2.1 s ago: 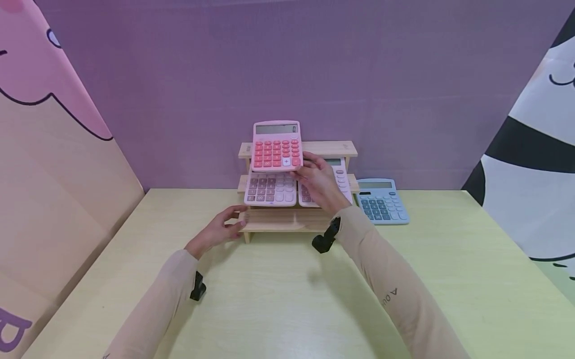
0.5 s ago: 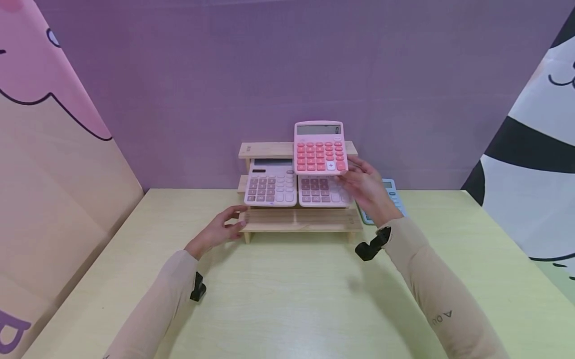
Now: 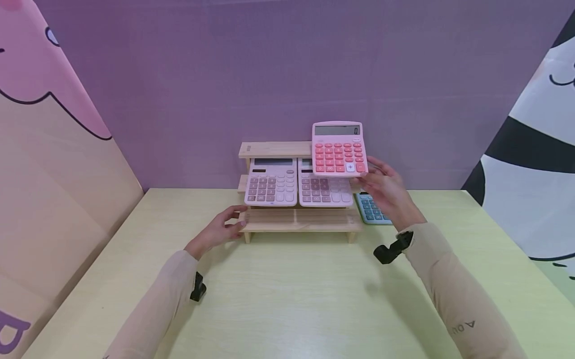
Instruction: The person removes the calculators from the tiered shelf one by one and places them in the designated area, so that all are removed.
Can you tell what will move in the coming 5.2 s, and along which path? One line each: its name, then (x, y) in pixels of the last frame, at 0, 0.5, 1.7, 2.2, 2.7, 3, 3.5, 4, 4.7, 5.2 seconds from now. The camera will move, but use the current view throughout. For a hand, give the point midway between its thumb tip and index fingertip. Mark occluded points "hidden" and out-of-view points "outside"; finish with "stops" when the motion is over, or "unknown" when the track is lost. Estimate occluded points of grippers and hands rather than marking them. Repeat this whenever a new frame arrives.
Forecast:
pink calculator with coral keys: (339, 149) (362, 148) (405, 170) (418, 184) (428, 192) (434, 197) (434, 200) stops
right hand: (371, 165) (393, 166) (438, 186) (449, 199) (458, 206) (463, 209) (462, 211) stops

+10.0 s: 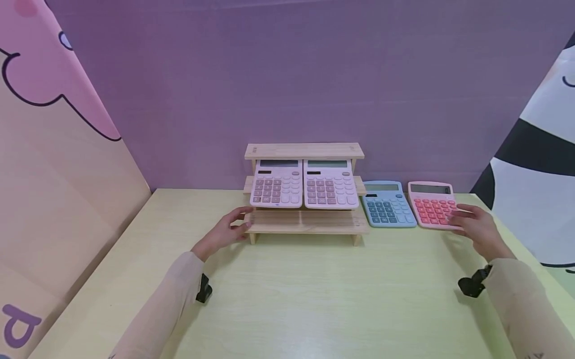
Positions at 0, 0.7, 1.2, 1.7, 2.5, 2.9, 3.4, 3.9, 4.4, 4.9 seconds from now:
right hand: (456, 210) (429, 211) (411, 213) (391, 209) (366, 203) stops

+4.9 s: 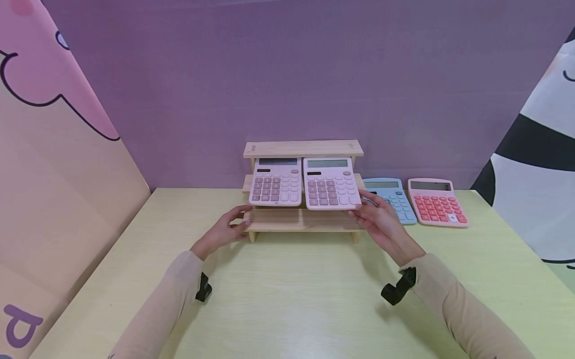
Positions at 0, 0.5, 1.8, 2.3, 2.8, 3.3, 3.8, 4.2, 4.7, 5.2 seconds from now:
pale pink calculator: (332, 183) (335, 184) (360, 186) (373, 191) (390, 196) (404, 203) (407, 214) (406, 224) (404, 233) (405, 237)
right hand: (364, 197) (369, 199) (395, 202) (409, 207) (427, 213) (444, 221) (447, 233) (445, 241) (443, 248) (443, 251)

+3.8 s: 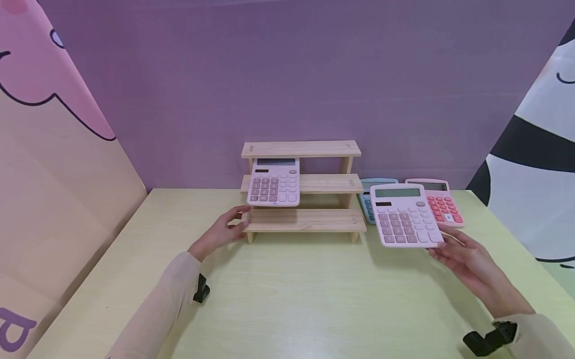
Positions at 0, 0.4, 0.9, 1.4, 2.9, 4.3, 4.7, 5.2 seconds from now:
pale pink calculator: (404, 214) (403, 224) (401, 233) (402, 237) stops
right hand: (443, 232) (441, 240) (440, 247) (440, 251) (434, 254) (433, 254) (434, 255) (437, 249)

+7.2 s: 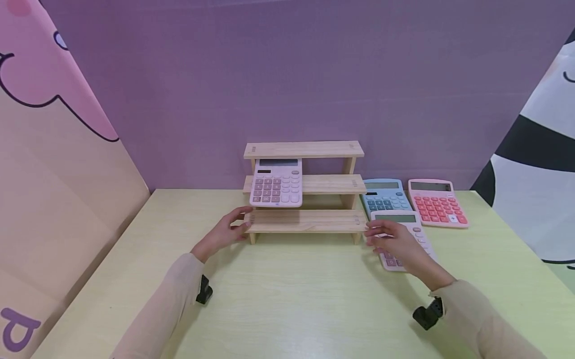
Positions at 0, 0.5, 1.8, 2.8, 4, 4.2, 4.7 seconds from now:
right hand: (375, 229) (361, 225) (318, 208) (309, 197) stops

